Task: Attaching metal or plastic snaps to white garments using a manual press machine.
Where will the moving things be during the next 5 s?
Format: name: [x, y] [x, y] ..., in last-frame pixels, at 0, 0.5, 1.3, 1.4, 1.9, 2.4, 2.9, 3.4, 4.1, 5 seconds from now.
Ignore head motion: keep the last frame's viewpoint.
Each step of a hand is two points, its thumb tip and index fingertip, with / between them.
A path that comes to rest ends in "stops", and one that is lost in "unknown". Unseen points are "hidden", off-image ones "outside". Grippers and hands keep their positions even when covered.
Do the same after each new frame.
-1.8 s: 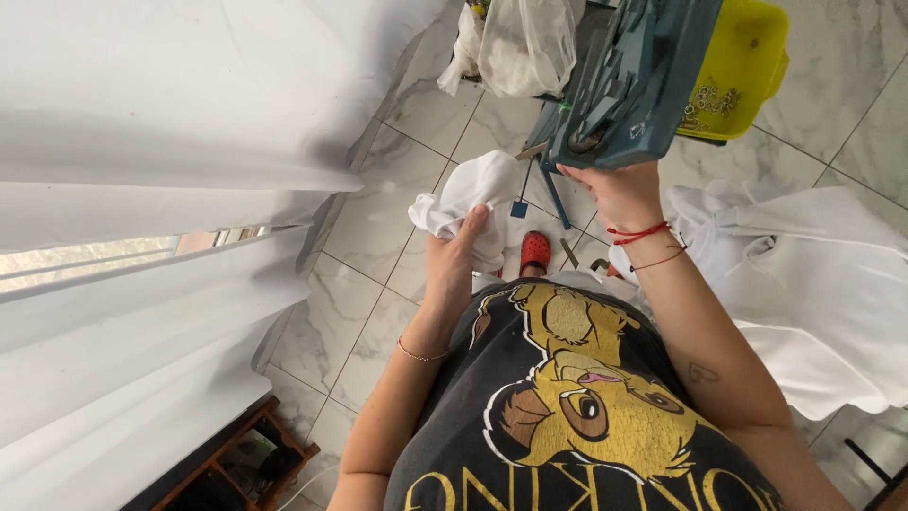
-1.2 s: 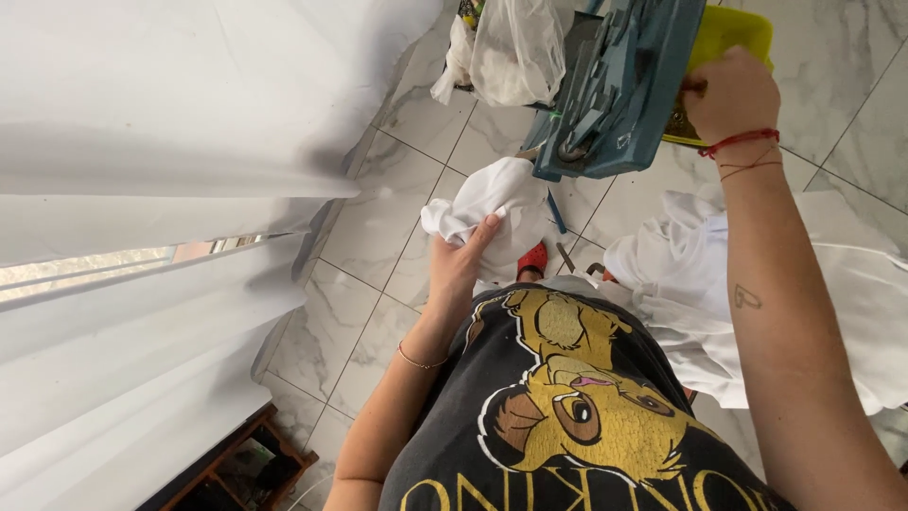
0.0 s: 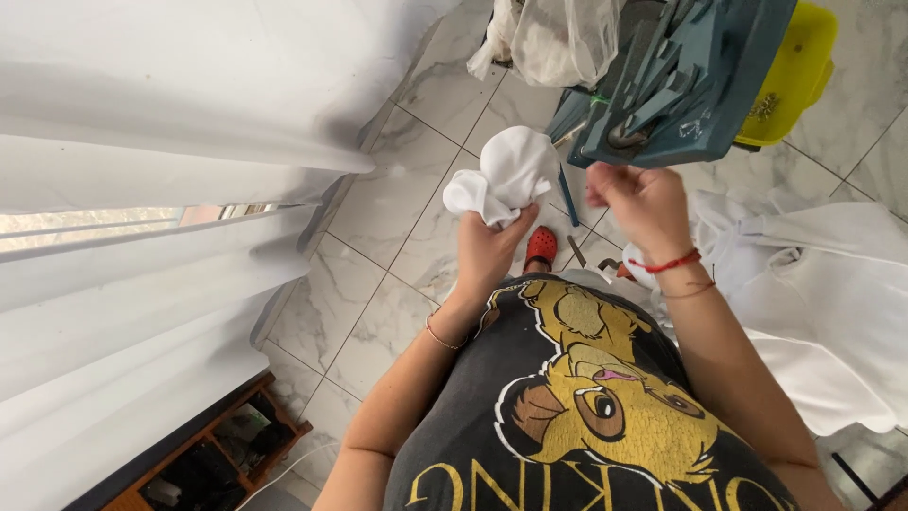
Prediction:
white baby garment: [504, 177] [535, 206] [558, 186] [566, 185] [570, 178] [546, 153] [568, 173] [566, 189] [567, 179] [572, 200]
left hand: [537, 207]/[521, 204] [544, 230]/[532, 205] [581, 162]/[579, 163] [579, 158]/[579, 161] [580, 155]/[579, 163] [576, 159]/[571, 164] [577, 157]/[576, 158] [586, 169]/[584, 168] [574, 199]/[574, 198] [573, 198]/[573, 198]
right hand: [594, 170]/[590, 179] [555, 223]/[555, 221] [599, 150]/[611, 141] [598, 139]/[610, 134] [641, 124]/[650, 125] [644, 134]/[648, 142] [652, 138]/[650, 154] [719, 97]/[713, 129] [716, 77]/[707, 104] [603, 164]/[599, 118]

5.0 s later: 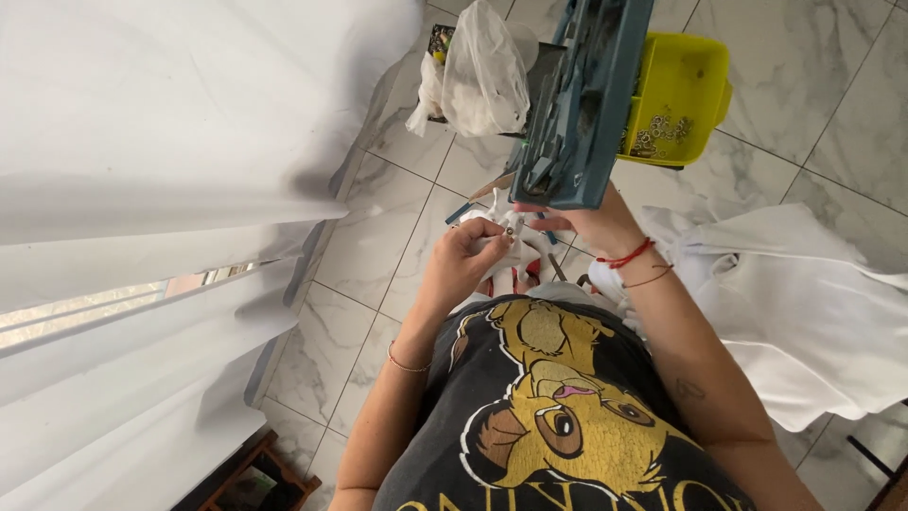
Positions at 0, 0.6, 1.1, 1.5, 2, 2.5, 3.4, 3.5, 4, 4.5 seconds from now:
white baby garment: [508, 244] [503, 256] [483, 257] [472, 262] [401, 296] [434, 280] [468, 307] [479, 300] [516, 236] [515, 224]
left hand: [507, 243]/[509, 241] [497, 248]/[500, 254] [479, 259]/[484, 255] [467, 268]/[469, 267] [319, 335]/[342, 336] [421, 283]/[430, 281] [462, 288]/[436, 241] [459, 291]/[479, 255] [516, 215]/[520, 211] [512, 204]/[514, 204]
right hand: [540, 202]/[530, 161] [660, 92]/[664, 96] [543, 166]/[555, 178] [539, 193]/[538, 191] [460, 271]/[472, 269] [437, 241]/[418, 233] [474, 314]/[486, 314] [488, 288]/[493, 288] [539, 195]/[546, 192] [538, 181]/[542, 160]

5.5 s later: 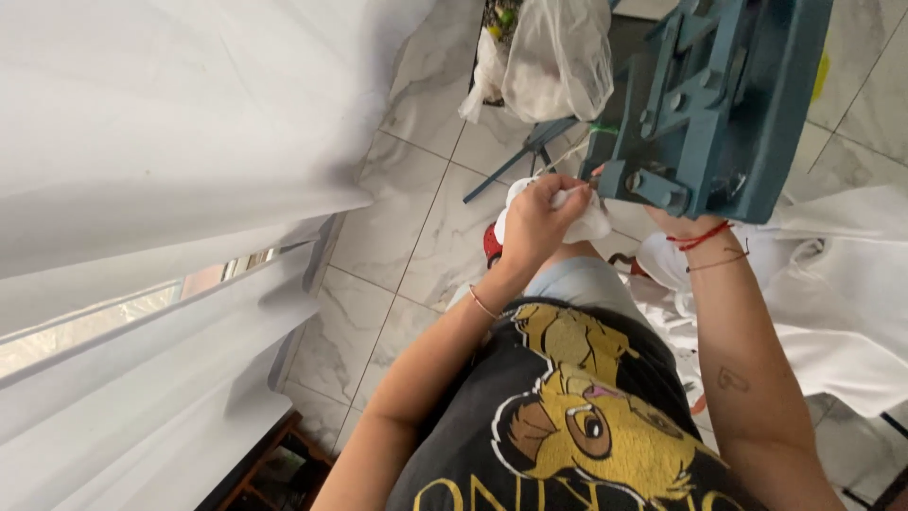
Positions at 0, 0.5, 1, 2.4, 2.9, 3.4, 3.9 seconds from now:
white baby garment: [575, 213] [575, 217] [600, 253] [579, 263] [579, 261] [570, 261] [562, 266]
left hand: [589, 192]/[586, 191] [594, 198]/[590, 191] [597, 237]/[601, 240] [581, 254]/[576, 247] [573, 249]/[572, 253] [568, 247]/[567, 251] [561, 252]/[560, 256]
right hand: [636, 145]/[642, 145] [681, 187]/[683, 199] [718, 19]/[735, 51] [630, 185]/[631, 154] [735, 104]/[732, 110] [740, 95]/[737, 98] [771, 105]/[758, 104]

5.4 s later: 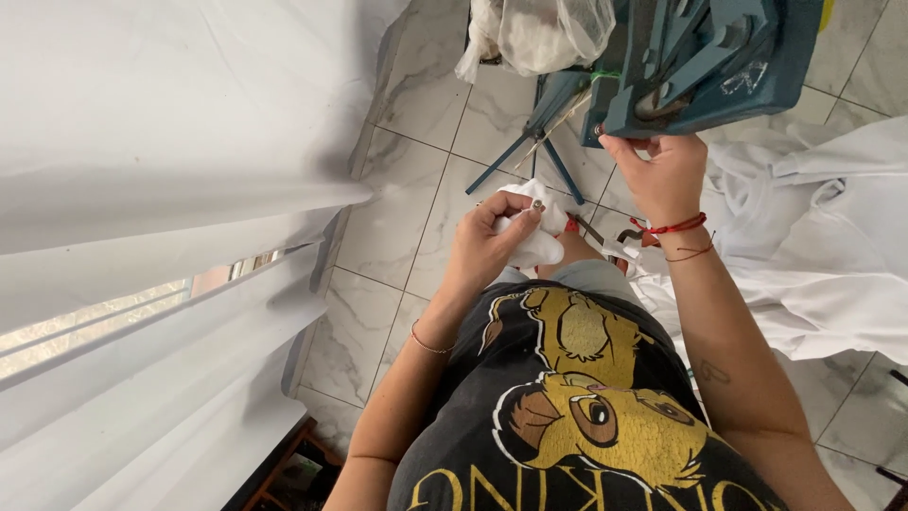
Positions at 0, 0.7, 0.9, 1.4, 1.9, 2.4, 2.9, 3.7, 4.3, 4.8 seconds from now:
white baby garment: [533, 226] [871, 361] outside outside outside outside outside outside outside outside
left hand: [542, 216]/[538, 212] [776, 312]/[901, 216] [806, 280]/[847, 273] outside outside outside outside outside outside outside
right hand: [607, 134]/[623, 124] [870, 368]/[854, 327] outside outside outside outside outside outside outside outside

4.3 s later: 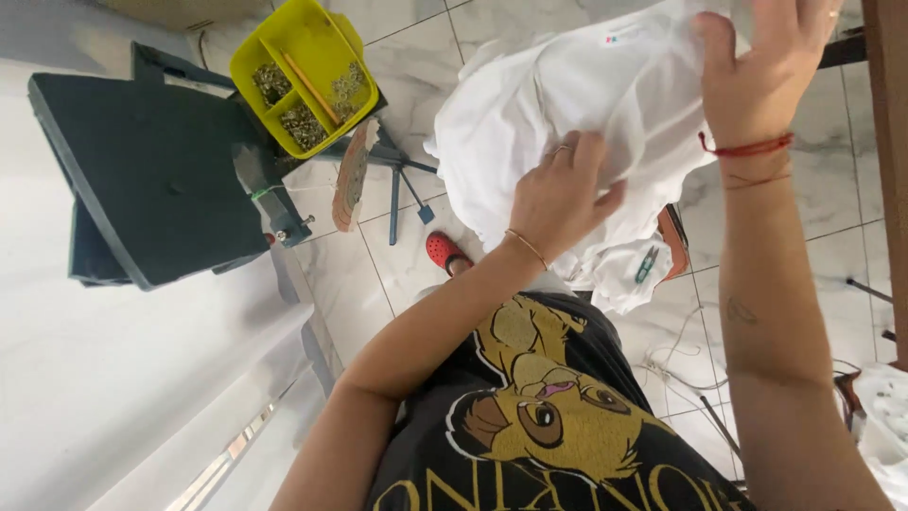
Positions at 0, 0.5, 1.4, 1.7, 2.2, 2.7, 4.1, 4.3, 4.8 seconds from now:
white baby garment: [596, 125] [612, 130] [605, 141] [590, 133] [581, 137] [586, 133] [272, 358] [284, 321] [286, 279]
left hand: [619, 180]/[593, 159] [613, 196]/[594, 191] [562, 181]/[540, 179] [543, 159]/[528, 156] [530, 167]/[520, 165] [532, 159]/[534, 165] [281, 346]/[295, 339] [284, 304]/[290, 301] [276, 243]/[283, 239]
right hand: [715, 18]/outside [681, 195]/[675, 201] [689, 184]/[682, 174] [568, 173]/[574, 158] [553, 167]/[544, 144] [533, 166]/[556, 138] [307, 339]/[300, 315] [301, 289]/[301, 281] [253, 234]/[272, 230]

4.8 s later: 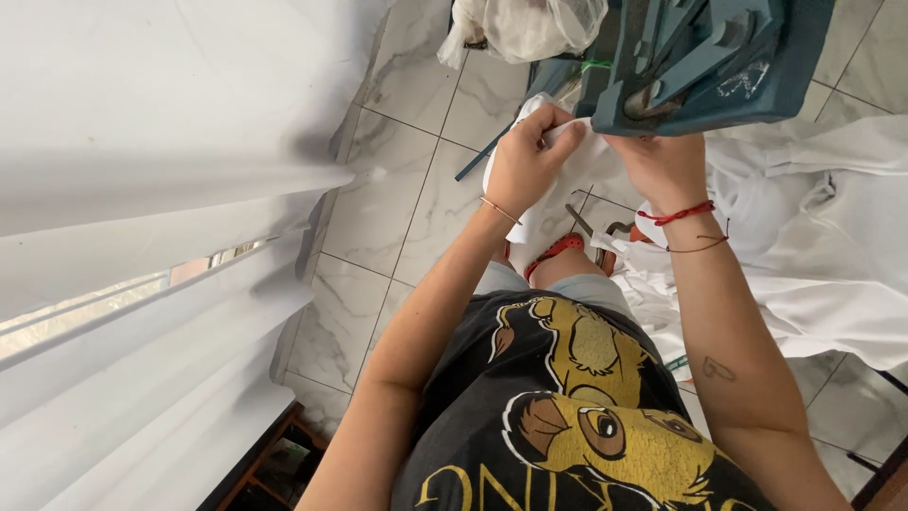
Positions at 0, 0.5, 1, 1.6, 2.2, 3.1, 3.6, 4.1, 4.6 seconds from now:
white baby garment: [556, 173] [552, 160] [555, 161] [545, 238] [636, 239] [653, 238] [612, 209] [584, 196] [569, 200]
left hand: [578, 132]/[575, 131] [580, 132]/[575, 129] [581, 131]/[574, 128] [561, 209]/[543, 177] [623, 255]/[622, 218] [652, 272]/[654, 248] [647, 234]/[618, 228] [610, 240]/[585, 238] [606, 236]/[580, 233]
right hand: [591, 108]/[606, 120] [594, 99]/[611, 115] [601, 100]/[613, 109] [594, 229]/[579, 209] [632, 255]/[643, 228] [661, 245]/[663, 243] [656, 170]/[671, 146] outside [639, 89]/[634, 78]

